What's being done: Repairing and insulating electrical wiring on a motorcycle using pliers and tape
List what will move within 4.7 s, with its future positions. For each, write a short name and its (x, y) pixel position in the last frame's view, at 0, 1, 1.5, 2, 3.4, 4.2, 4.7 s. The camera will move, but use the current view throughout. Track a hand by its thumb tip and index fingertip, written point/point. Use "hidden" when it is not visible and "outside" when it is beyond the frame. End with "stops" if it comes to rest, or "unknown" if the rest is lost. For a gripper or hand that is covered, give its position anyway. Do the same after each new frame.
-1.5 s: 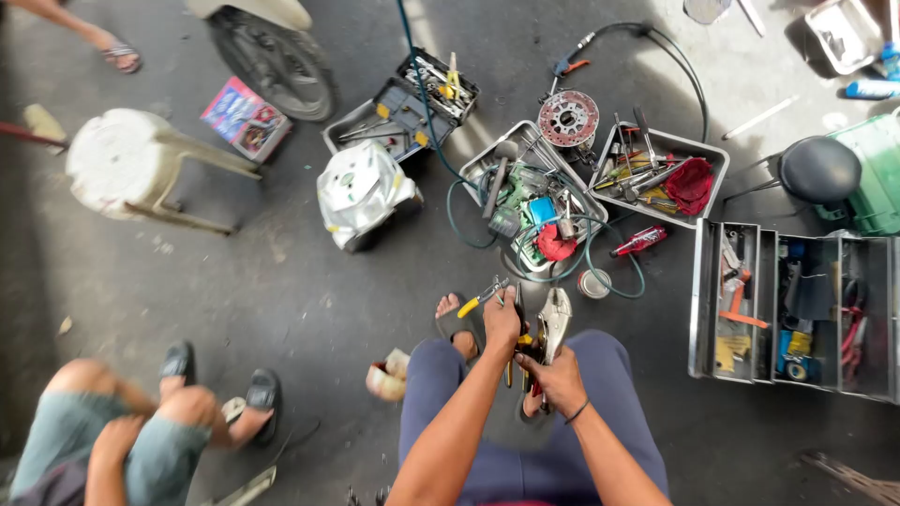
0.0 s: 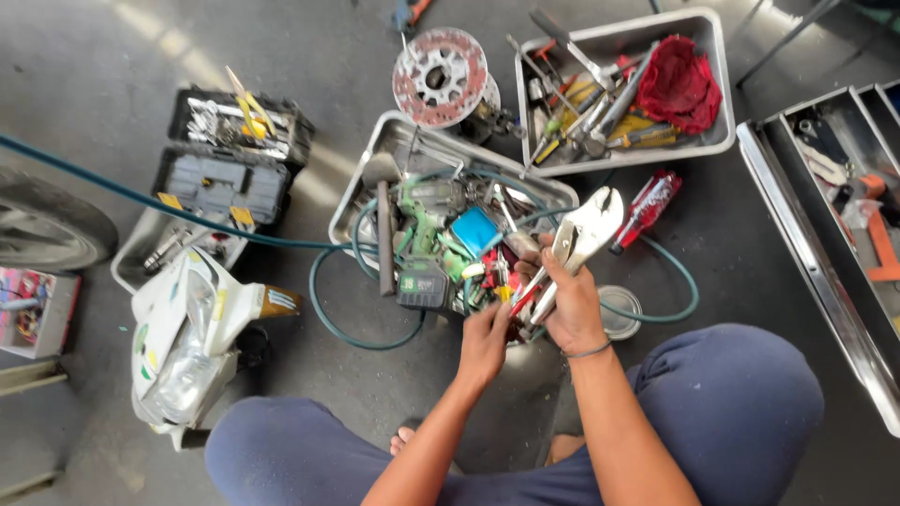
silver locking pliers: (579, 242) (536, 244) (523, 244) (531, 240) (521, 248) (543, 251) (555, 252)
left hand: (506, 308)/(515, 328) (492, 336)/(472, 333) (493, 351)/(512, 356) (497, 342)/(486, 346) (504, 360)/(502, 380) (452, 311)/(452, 303) (507, 364)/(513, 374)
right hand: (545, 251)/(540, 239) (498, 263)/(493, 247) (483, 279)/(479, 240) (486, 273)/(496, 225) (485, 277)/(473, 254) (494, 305)/(483, 236) (505, 307)/(512, 230)

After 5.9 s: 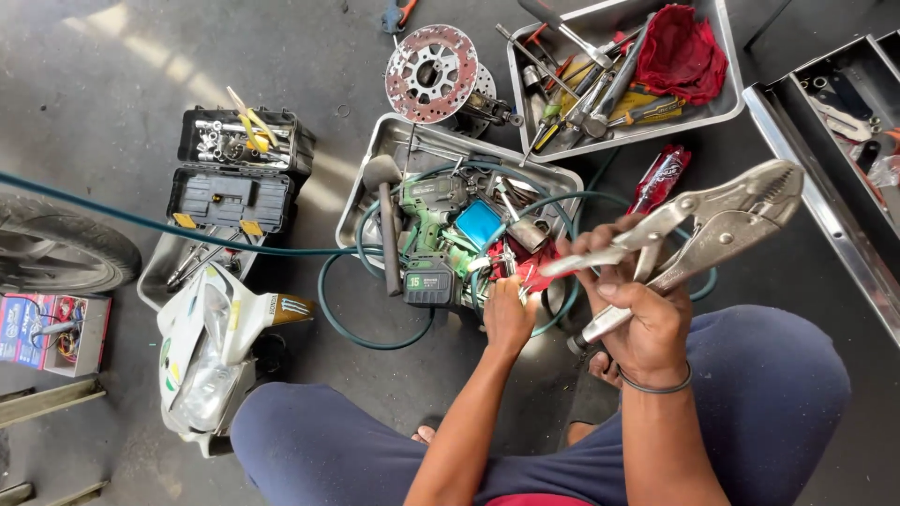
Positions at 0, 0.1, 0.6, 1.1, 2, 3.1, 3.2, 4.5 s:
silver locking pliers: (699, 232) (687, 233) (661, 222) (487, 318) (459, 347) (487, 324) (493, 322) (495, 340)
green wires with white connector: hidden hidden hidden (387, 287) (371, 333) (442, 289) (444, 295) (444, 337)
left hand: (534, 297)/(520, 283) (543, 292)/(518, 272) (538, 290)/(531, 287) (401, 281)/(411, 278) (385, 333)/(395, 337) (496, 407)/(459, 313) (502, 391)/(466, 312) (511, 398)/(483, 336)
right hand: (601, 295)/(621, 223) (599, 301)/(611, 215) (578, 287)/(582, 227) (486, 358)/(470, 336) (458, 367)/(446, 356) (460, 336)/(463, 316) (461, 341)/(467, 319) (471, 357)/(473, 353)

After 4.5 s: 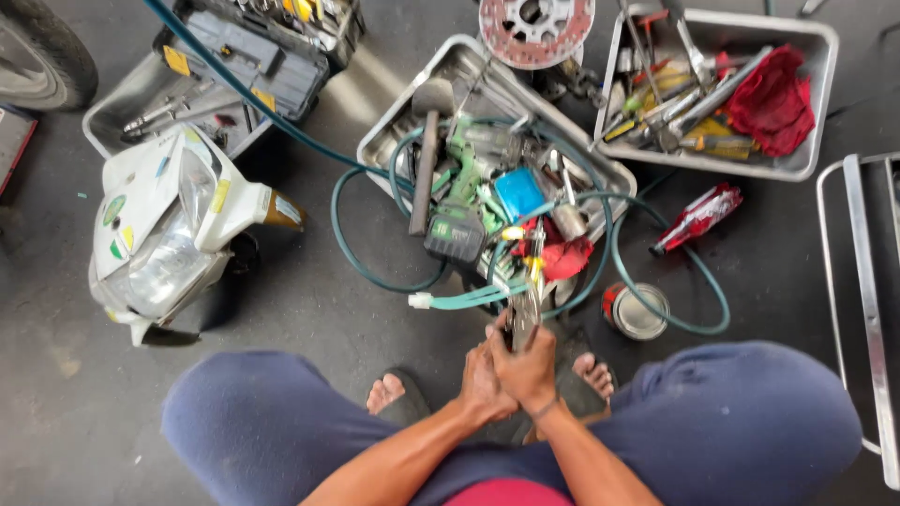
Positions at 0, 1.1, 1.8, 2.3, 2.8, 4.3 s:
silver locking pliers: (525, 318) (518, 313) (519, 315) (571, 290) (544, 290) (545, 292)
green wires with white connector: (470, 298) (461, 268) (457, 273) (487, 237) (475, 244) (480, 233)
left hand: (522, 380)/(511, 309) (502, 272)/(513, 273) (504, 278)/(510, 272) (534, 380)/(525, 279) (530, 367)/(505, 300) (507, 320)/(484, 264)
right hand: (493, 327)/(496, 324) (506, 337)/(503, 313) (506, 340)/(501, 320) (505, 310)/(506, 301) (480, 317)/(482, 295) (495, 310)/(493, 309)

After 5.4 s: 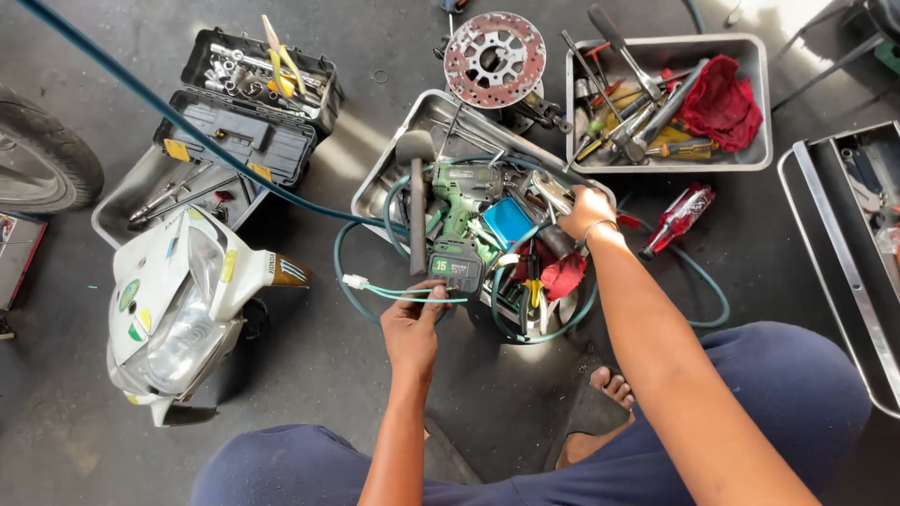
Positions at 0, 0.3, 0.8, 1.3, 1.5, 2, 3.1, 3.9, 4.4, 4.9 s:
yellow-handled needle-nose pliers: (533, 288) (533, 288) (527, 294) (520, 363) (507, 356) (505, 353) (503, 369) (492, 380) (495, 373) (493, 370)
green wires with white connector: (398, 294) (398, 290) (403, 283) (403, 271) (407, 283) (400, 307) (395, 322) (390, 318) (391, 316) (404, 313)
left hand: (440, 287)/(443, 285) (440, 282)/(444, 278) (443, 279)/(446, 274) (441, 270)/(445, 268) (453, 276)/(453, 267) (456, 287)/(457, 277) (460, 299)/(462, 293) (448, 305)/(454, 305) (450, 304)/(455, 294) (456, 303)/(465, 300)
right hand: (563, 218)/(574, 190) (549, 256)/(568, 250) (516, 311)/(530, 305) (532, 417)/(502, 379) (521, 414)/(479, 362) (514, 398)/(482, 355) (507, 423)/(484, 393) (489, 429)/(484, 408) (495, 417)/(490, 400) (482, 400)/(472, 384)

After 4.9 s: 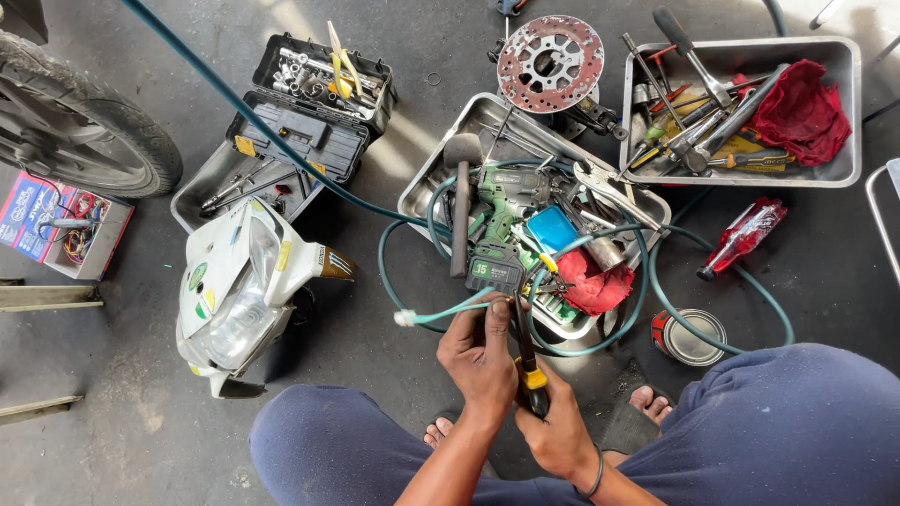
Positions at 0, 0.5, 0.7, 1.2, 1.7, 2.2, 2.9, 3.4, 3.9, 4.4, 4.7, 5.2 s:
silver locking pliers: (615, 194) (615, 194) (615, 194) (615, 194) (615, 194) (617, 201) (626, 184) (565, 310) (506, 360) (496, 366) (502, 365) (495, 361)
yellow-handled needle-nose pliers: (532, 375) (535, 377) (535, 380) (533, 373) (558, 357) (573, 301) stops
green wires with white connector: (447, 311) (430, 336) (432, 342) (443, 328) (406, 279) (432, 284) (426, 270) (492, 284) (472, 282) (464, 277) stops
left hand: (500, 305)/(508, 302) (498, 310)/(496, 296) (497, 308)/(497, 298) (496, 304)/(509, 308) (440, 269)/(446, 264) (460, 281)/(469, 285) (460, 274)/(477, 266) (523, 301)/(537, 284) (496, 299)/(487, 322) (495, 302)/(486, 325) (494, 302)/(489, 324) (485, 297)/(471, 321)
right hand: (518, 404)/(509, 387) (539, 431)/(515, 396) (532, 423)/(526, 410) (528, 412)/(520, 388) (549, 391)/(556, 362) (630, 229)/(638, 220) (656, 210)/(662, 196) (575, 332)/(573, 258) (554, 394)/(523, 352) (557, 395)/(526, 359) (557, 393)/(533, 352) (552, 396)/(522, 343)

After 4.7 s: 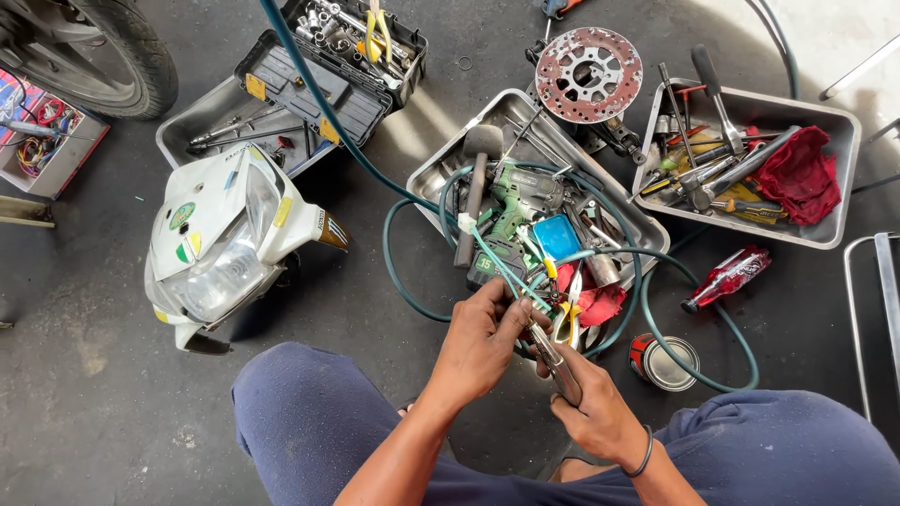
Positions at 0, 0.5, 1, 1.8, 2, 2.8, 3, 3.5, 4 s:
silver locking pliers: (555, 363) (554, 350) (552, 344) (620, 323) (730, 304) (668, 322) (667, 314) (632, 323) (583, 323)
green wires with white connector: (502, 264) (498, 265) (495, 260) (580, 215) (658, 208) (595, 256) (593, 245) (533, 256) (518, 258)
left hand: (531, 298)/(520, 320) (519, 292)/(501, 313) (523, 298)/(517, 317) (553, 349)/(540, 294) (589, 442)/(580, 324) (565, 410)/(544, 375) (561, 402)/(545, 334) (536, 280)/(545, 281) (534, 290)/(533, 309)
right hand: (557, 398)/(539, 354) (552, 399)/(531, 343) (546, 394)/(534, 346) (559, 372)/(550, 353) (579, 351)/(575, 315) (529, 344)/(535, 345) (530, 341)/(541, 334) (539, 368)/(535, 362) (540, 380)/(532, 349)

